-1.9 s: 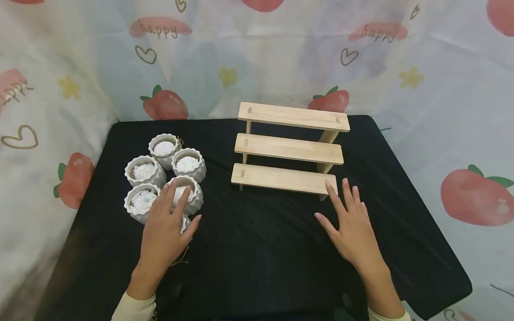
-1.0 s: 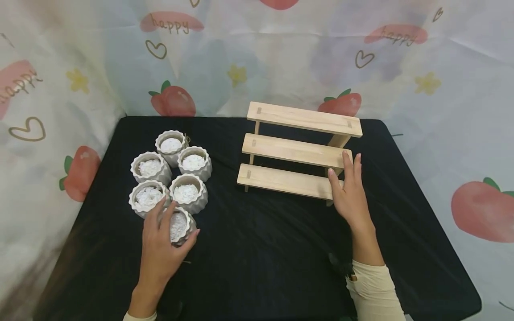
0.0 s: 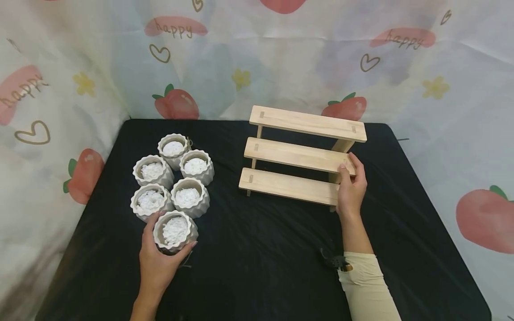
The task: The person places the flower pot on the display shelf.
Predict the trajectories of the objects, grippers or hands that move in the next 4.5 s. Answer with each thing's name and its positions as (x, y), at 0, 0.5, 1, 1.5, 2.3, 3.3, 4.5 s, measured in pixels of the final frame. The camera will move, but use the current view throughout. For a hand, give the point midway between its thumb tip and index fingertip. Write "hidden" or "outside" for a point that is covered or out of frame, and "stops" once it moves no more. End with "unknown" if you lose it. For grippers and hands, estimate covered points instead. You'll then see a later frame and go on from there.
white ribbed flower pot with twine: (175, 233) (176, 232) (179, 234) (177, 227) (195, 198) (227, 141) (265, 110)
left hand: (187, 227) (186, 227) (189, 229) (191, 222) (208, 194) (239, 131) (280, 97)

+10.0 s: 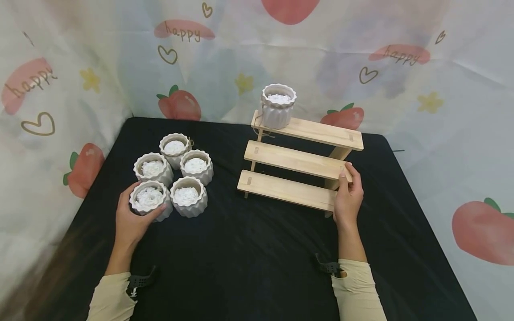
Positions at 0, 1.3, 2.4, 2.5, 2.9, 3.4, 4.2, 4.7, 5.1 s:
white ribbed flower pot: (150, 201) (150, 204) (149, 188) (158, 183) (191, 171) (237, 166) (284, 150) (306, 140) (312, 130)
left hand: (162, 193) (161, 197) (162, 180) (171, 176) (203, 165) (252, 160) (298, 143) (321, 133) (328, 123)

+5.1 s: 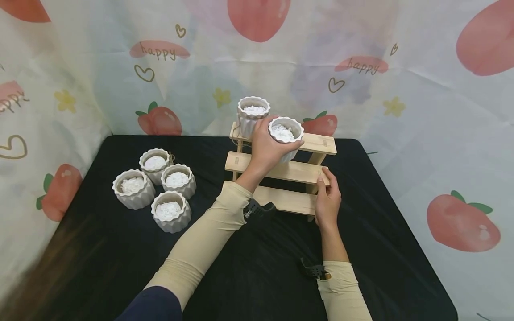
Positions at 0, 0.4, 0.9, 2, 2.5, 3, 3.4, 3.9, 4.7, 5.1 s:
white ribbed flower pot: (285, 137) (288, 134) (295, 129) (298, 123) stops
left hand: (300, 130) (303, 126) (308, 121) (310, 115) (305, 118) (294, 131) (286, 143) (268, 160) (204, 178) (178, 189)

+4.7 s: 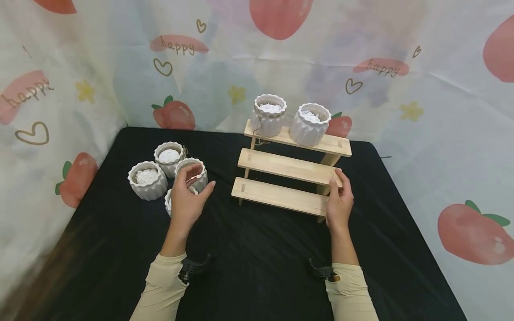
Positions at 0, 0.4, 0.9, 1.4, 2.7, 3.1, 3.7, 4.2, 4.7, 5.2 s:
white ribbed flower pot: (170, 203) (170, 203) (170, 203) (182, 203) (183, 203) (193, 198) (213, 180) (229, 167) (245, 160) (261, 155)
left hand: (217, 174) (192, 183) (189, 196) (194, 197) (198, 196) (207, 191) (227, 174) (242, 161) (259, 153) (275, 149)

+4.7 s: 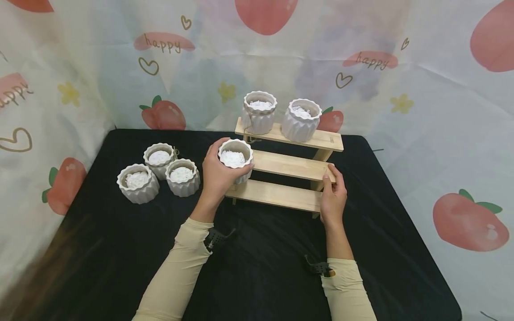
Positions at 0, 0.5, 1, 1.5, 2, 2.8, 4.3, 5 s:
white ribbed flower pot: (236, 160) (252, 154) (260, 152) (267, 151) (270, 151) (275, 152) stops
left hand: (250, 152) (266, 147) (274, 144) (281, 144) (284, 145) (288, 145) (229, 160) (158, 175)

